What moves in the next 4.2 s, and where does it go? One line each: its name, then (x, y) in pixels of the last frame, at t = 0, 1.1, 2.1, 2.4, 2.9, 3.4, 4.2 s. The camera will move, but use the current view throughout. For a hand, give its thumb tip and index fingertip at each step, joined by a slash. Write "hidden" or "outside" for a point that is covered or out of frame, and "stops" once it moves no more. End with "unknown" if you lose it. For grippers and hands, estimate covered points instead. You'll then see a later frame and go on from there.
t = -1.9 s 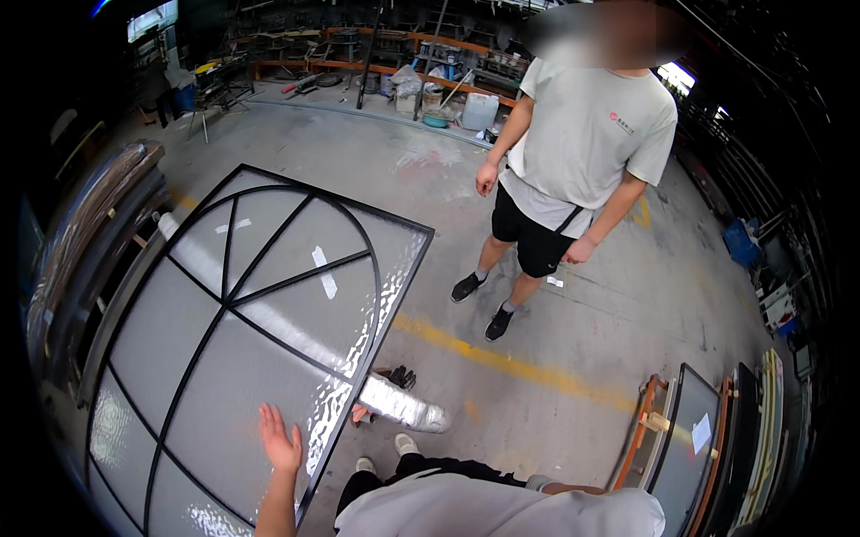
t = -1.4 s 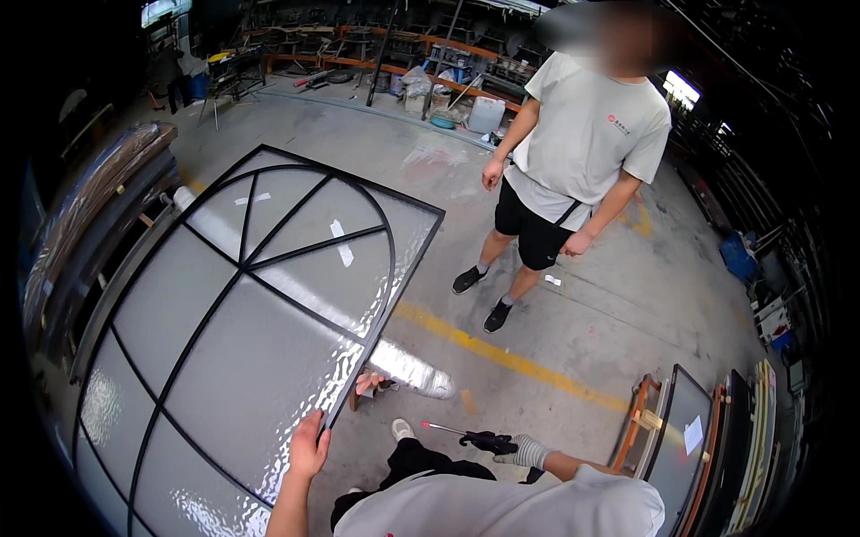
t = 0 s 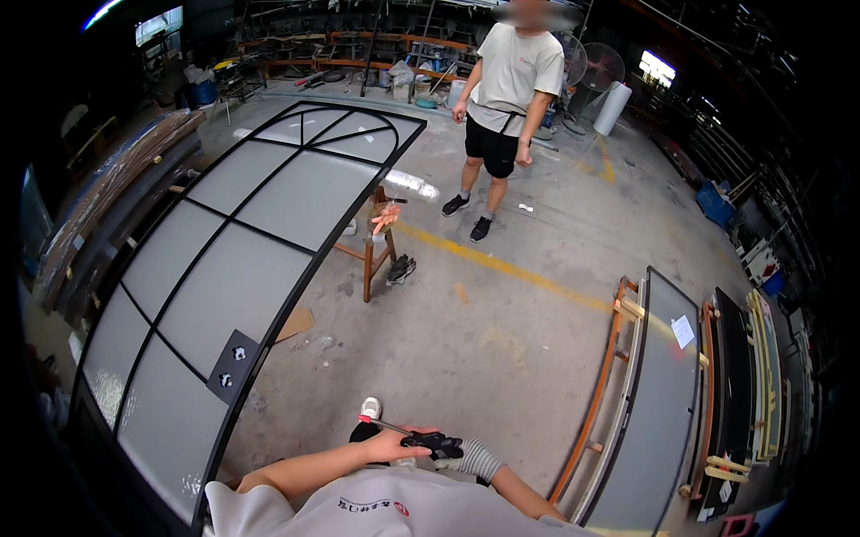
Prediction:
black air blow gun with red-tipped nozzle: (427, 442) (372, 413) (264, 516) (230, 528) outside outside outside
left hand: (429, 454)/(437, 430) outside/(168, 535) (180, 533)/(160, 523) (164, 515)/(148, 499) (151, 520)/(138, 508) unknown
right hand: (434, 464)/(436, 448) (378, 455)/(392, 436) (270, 530)/(272, 518) outside/(244, 536) outside outside outside

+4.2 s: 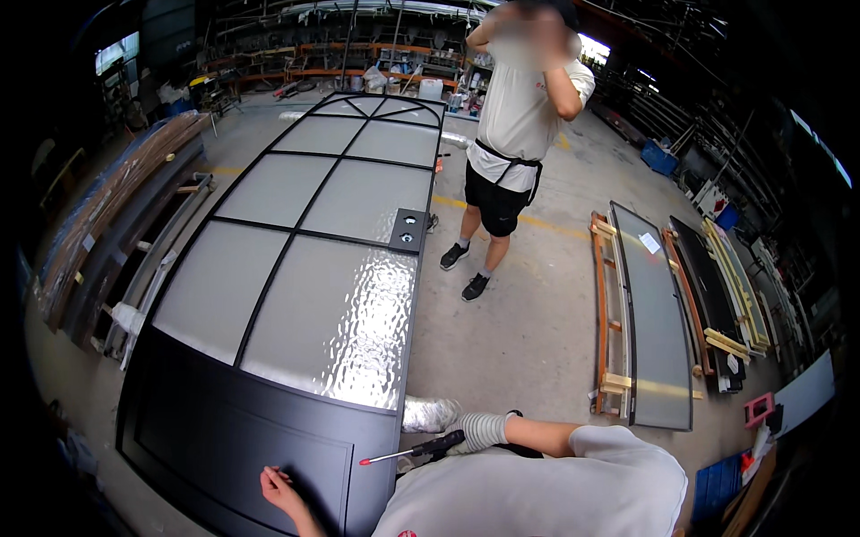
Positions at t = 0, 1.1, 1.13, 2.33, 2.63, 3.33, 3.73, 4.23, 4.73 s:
black air blow gun with red-tipped nozzle: (437, 446) (488, 313) (486, 316) (342, 394) (344, 374) (448, 475) outside (435, 529) outside
left hand: (267, 468)/(280, 472) (287, 478)/(295, 478) (291, 477)/(300, 477) (302, 492)/(273, 489) (296, 495)/(269, 493) (345, 507)/(310, 503) outside (283, 519)/(246, 509) (237, 511)/(204, 490)
right hand: (451, 453)/(448, 447) (482, 338)/(491, 338) (480, 343)/(489, 340) (361, 414)/(362, 398) (360, 400)/(363, 389) (468, 486)/(473, 470) outside/(471, 529) outside outside

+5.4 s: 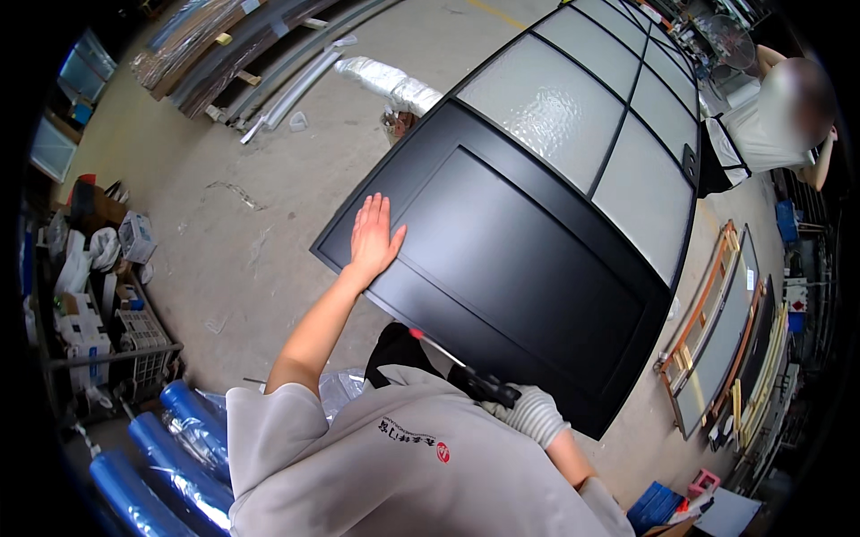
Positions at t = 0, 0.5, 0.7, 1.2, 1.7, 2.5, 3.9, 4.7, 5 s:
black air blow gun with red-tipped nozzle: (477, 383) (451, 281) (548, 312) (475, 444) (503, 496) (526, 535) hidden hidden hidden
left hand: (403, 228)/(385, 199) (400, 236)/(395, 201) (399, 230)/(395, 193) (510, 358)/(536, 332) (554, 442)/(576, 431) (603, 469)/(608, 465) (635, 489)/(635, 482) (605, 454)/(602, 446) (610, 431)/(606, 430)
right hand: (487, 405)/(502, 398) (462, 306)/(476, 300) (531, 350)/(534, 348) (460, 467)/(463, 462) (504, 490)/(505, 486) outside outside (639, 469)/(643, 462) (641, 449)/(644, 442)

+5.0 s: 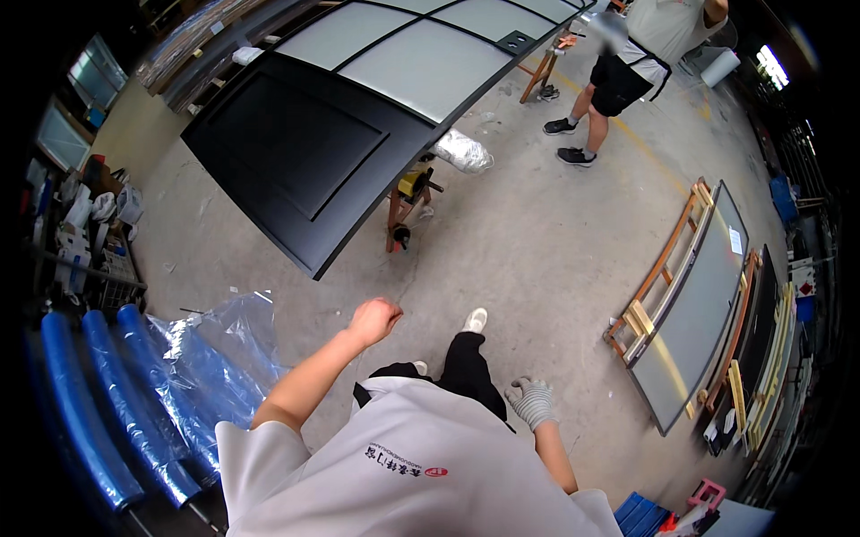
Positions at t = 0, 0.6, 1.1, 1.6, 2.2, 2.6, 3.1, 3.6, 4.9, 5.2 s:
left hand: (397, 319)/(395, 317) (441, 178)/(438, 176) (471, 109)/(466, 106) (506, 96)/(502, 79) (527, 55)/(507, 44) (537, 60)/(521, 47) (520, 41)/(519, 33) (523, 49)/(522, 48) (567, 52)/(561, 52) (574, 39)/(572, 36)
right hand: (506, 393)/(515, 385) (534, 247)/(538, 242) (555, 201)/(559, 205) (575, 176)/(575, 182) (595, 157)/(596, 162) (580, 136)/(581, 141) (569, 106)/(570, 111) (563, 93)/(564, 99) (577, 97)/(577, 103) (585, 84)/(584, 88)

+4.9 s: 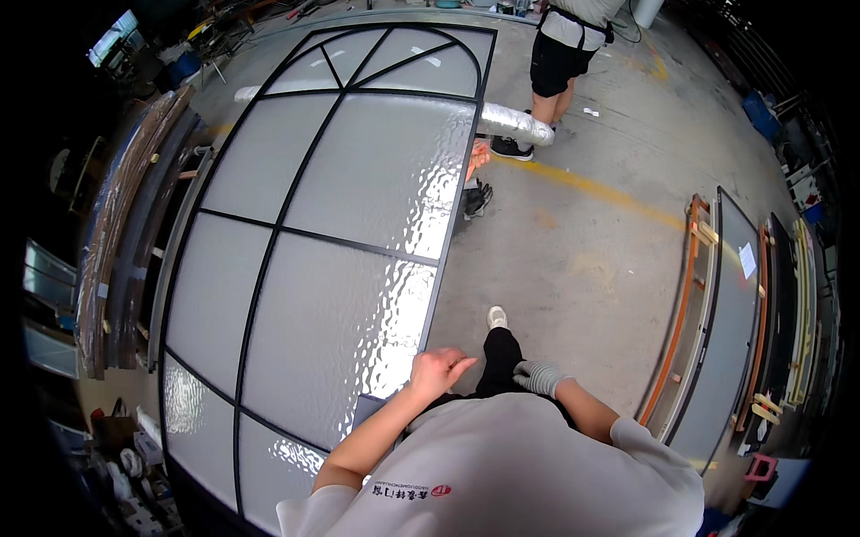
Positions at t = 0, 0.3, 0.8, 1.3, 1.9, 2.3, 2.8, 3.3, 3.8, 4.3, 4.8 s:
left hand: (473, 361)/(462, 359) (482, 290)/(475, 279) (469, 282)/(464, 262) (428, 266)/(426, 256) (419, 236)/(418, 227) (430, 218)/(428, 209) (461, 215)/(453, 206) (468, 203)/(463, 199) (475, 197)/(471, 200) (472, 197)/(469, 205) (471, 203)/(466, 209)
right hand: (515, 378)/(517, 374) (526, 317)/(526, 314) (519, 211)/(519, 213) (475, 116)/(489, 123) (477, 109)/(487, 118) (479, 103)/(489, 116) (476, 109)/(484, 125) (462, 170)/(480, 184) (474, 93)/(489, 101) (463, 157)/(483, 167) (478, 89)/(485, 100)

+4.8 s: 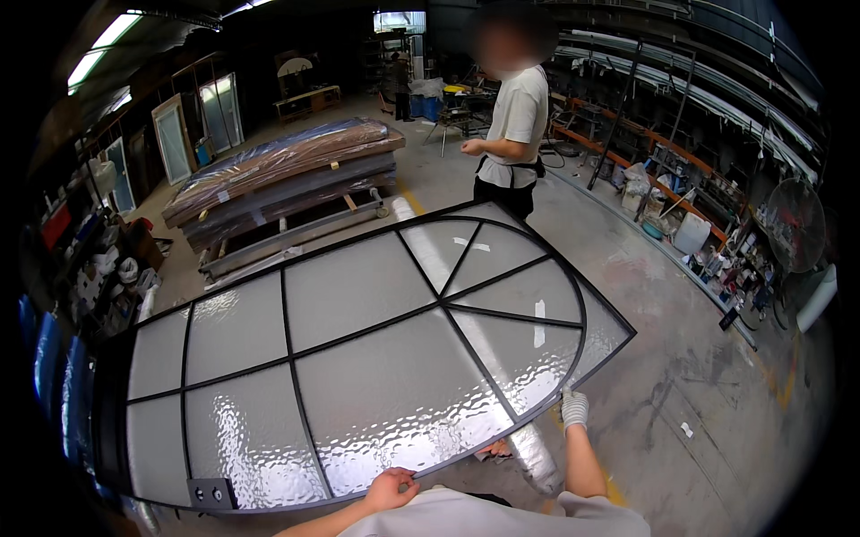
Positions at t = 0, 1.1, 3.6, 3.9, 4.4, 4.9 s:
left hand: (418, 489)/(413, 487) (379, 495)/(378, 504) outside outside unknown
right hand: (563, 388)/(558, 403) (443, 462)/(450, 458) (180, 513)/(163, 492) (158, 502)/(140, 487) (143, 497)/(130, 486) (142, 498)/(131, 487)

